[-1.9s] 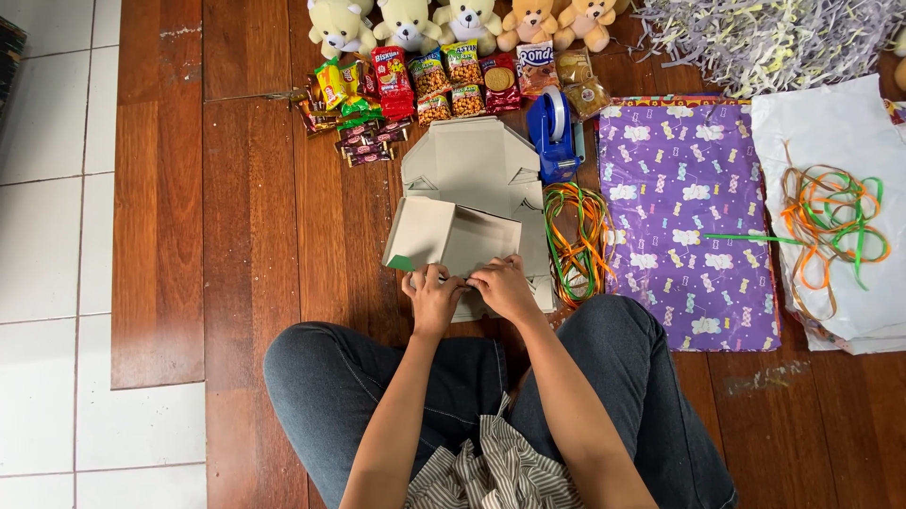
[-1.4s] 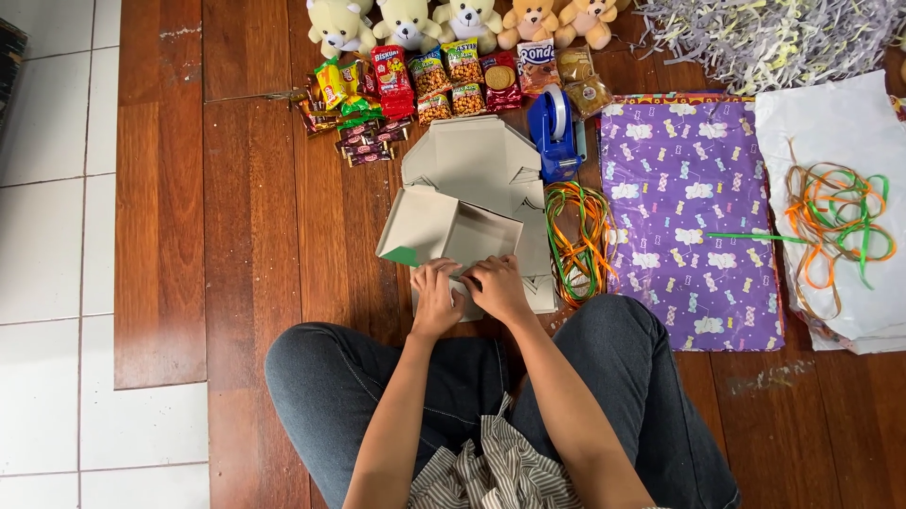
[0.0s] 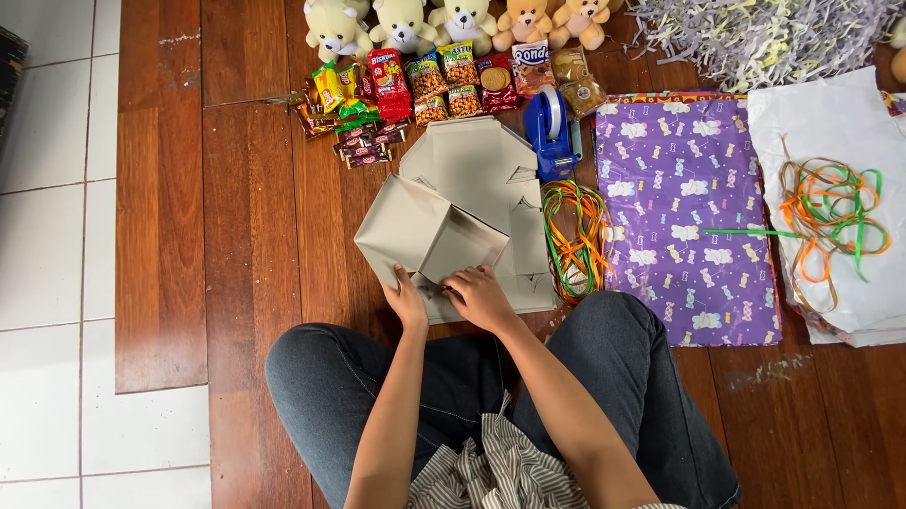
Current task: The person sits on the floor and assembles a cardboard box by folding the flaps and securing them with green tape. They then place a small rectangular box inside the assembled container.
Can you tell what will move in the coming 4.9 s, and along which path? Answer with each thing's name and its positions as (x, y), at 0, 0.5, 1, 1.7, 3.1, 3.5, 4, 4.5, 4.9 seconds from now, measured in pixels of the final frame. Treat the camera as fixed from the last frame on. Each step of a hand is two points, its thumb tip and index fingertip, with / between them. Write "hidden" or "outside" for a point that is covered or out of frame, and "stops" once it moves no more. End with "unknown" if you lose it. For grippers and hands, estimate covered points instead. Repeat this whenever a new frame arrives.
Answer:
green and white floral cardboard box: (435, 238) (443, 238) (449, 250) (456, 252) (467, 264) (468, 257) (467, 263) (464, 241) (456, 233)
left hand: (401, 263)/(390, 261) (402, 259)/(405, 258) (410, 260)/(408, 246) (406, 262)/(408, 252) (428, 278)/(422, 269) (434, 281)/(417, 256) (438, 301)/(420, 262) (440, 276)/(411, 244) (444, 278)/(435, 249)
right hand: (447, 292)/(445, 287) (490, 254)/(485, 239) (493, 252)/(505, 223) (498, 257)/(503, 222) (507, 246)/(500, 227) (501, 256)/(491, 238) (498, 295)/(492, 250) (497, 271)/(494, 230) (493, 265)/(473, 235)

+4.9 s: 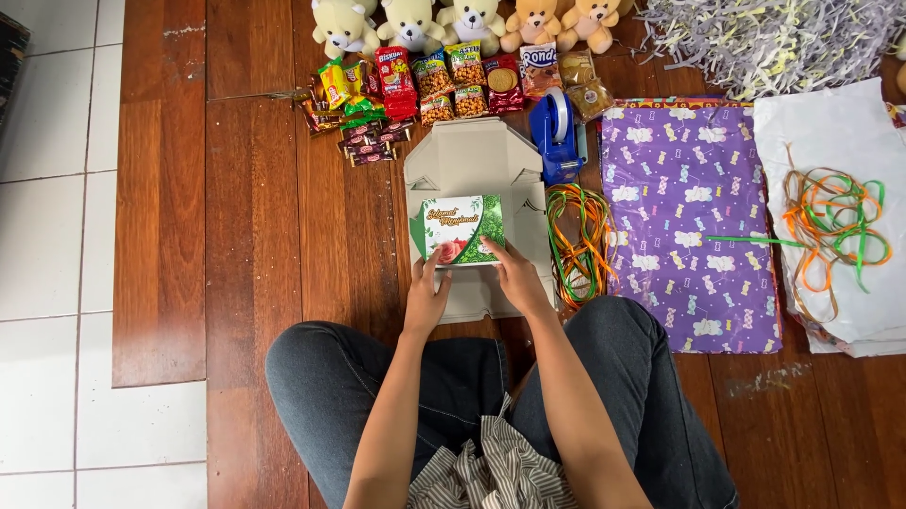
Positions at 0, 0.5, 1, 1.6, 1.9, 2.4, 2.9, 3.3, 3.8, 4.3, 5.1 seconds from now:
left hand: (449, 277)/(441, 247) (441, 269)/(441, 249) (438, 271)/(433, 246) (442, 267)/(441, 252) (443, 268)/(441, 259) (451, 272)/(435, 251) (448, 273)/(445, 266) (452, 275)/(445, 269) (451, 273)/(446, 267) (450, 273)/(443, 261) (446, 272)/(441, 261)

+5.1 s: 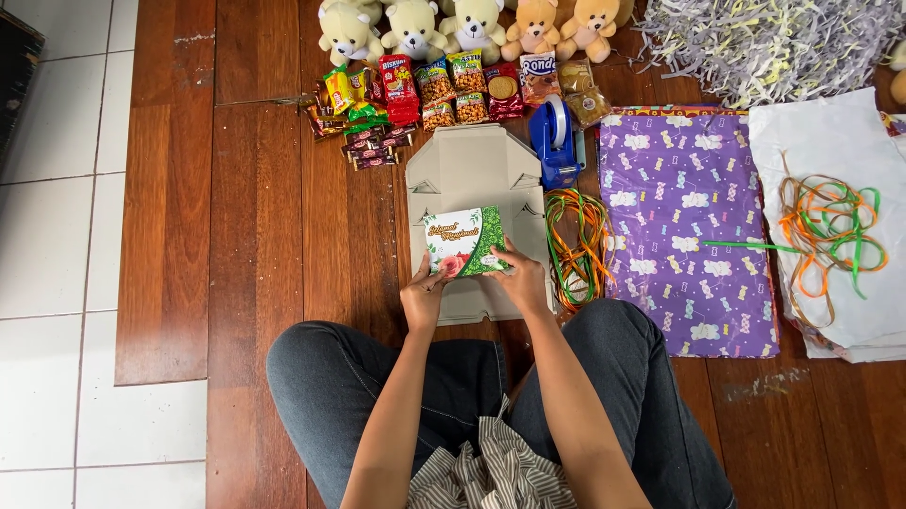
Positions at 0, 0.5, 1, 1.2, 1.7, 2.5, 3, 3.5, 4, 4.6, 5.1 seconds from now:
green and white floral cardboard box: (464, 243) (461, 244) (466, 244) (473, 250) (473, 255) (474, 259) stops
left hand: (449, 276)/(443, 265) (453, 272)/(400, 244) (460, 276)/(424, 255) (456, 273)/(431, 258) (444, 278)/(432, 254) (445, 280)/(428, 261) (451, 279)/(425, 255) (448, 280)/(421, 256) (449, 281)/(427, 259) stops
right hand: (484, 272)/(491, 245) (479, 272)/(488, 246) (484, 260)/(501, 235) (499, 250)/(510, 231) (512, 251)/(515, 258) (513, 255)/(527, 262) (492, 265)/(508, 237) (492, 263)/(502, 245) (497, 260)/(502, 245) stops

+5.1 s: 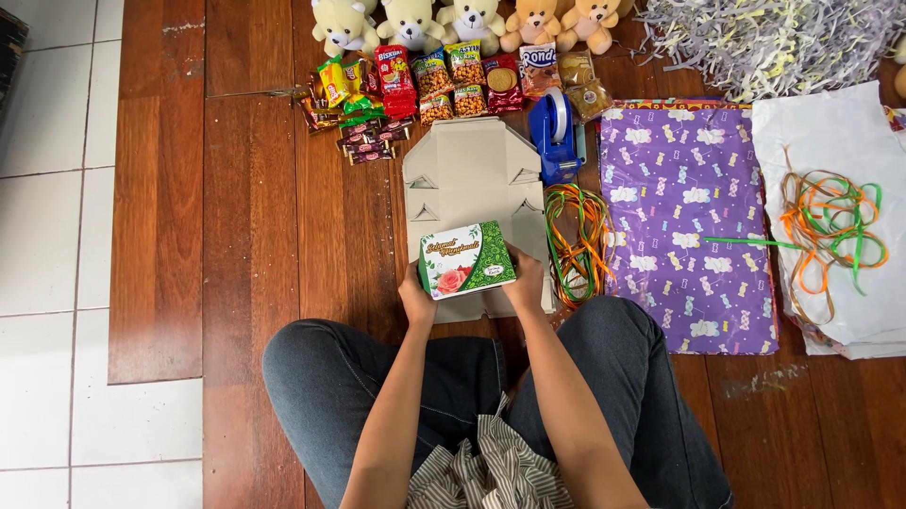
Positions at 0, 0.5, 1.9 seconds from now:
left hand: (441, 278)/(422, 260) (438, 277)/(415, 245) (445, 275)/(429, 241)
right hand: (498, 256)/(499, 242) (495, 257)/(505, 232) (489, 274)/(486, 227)

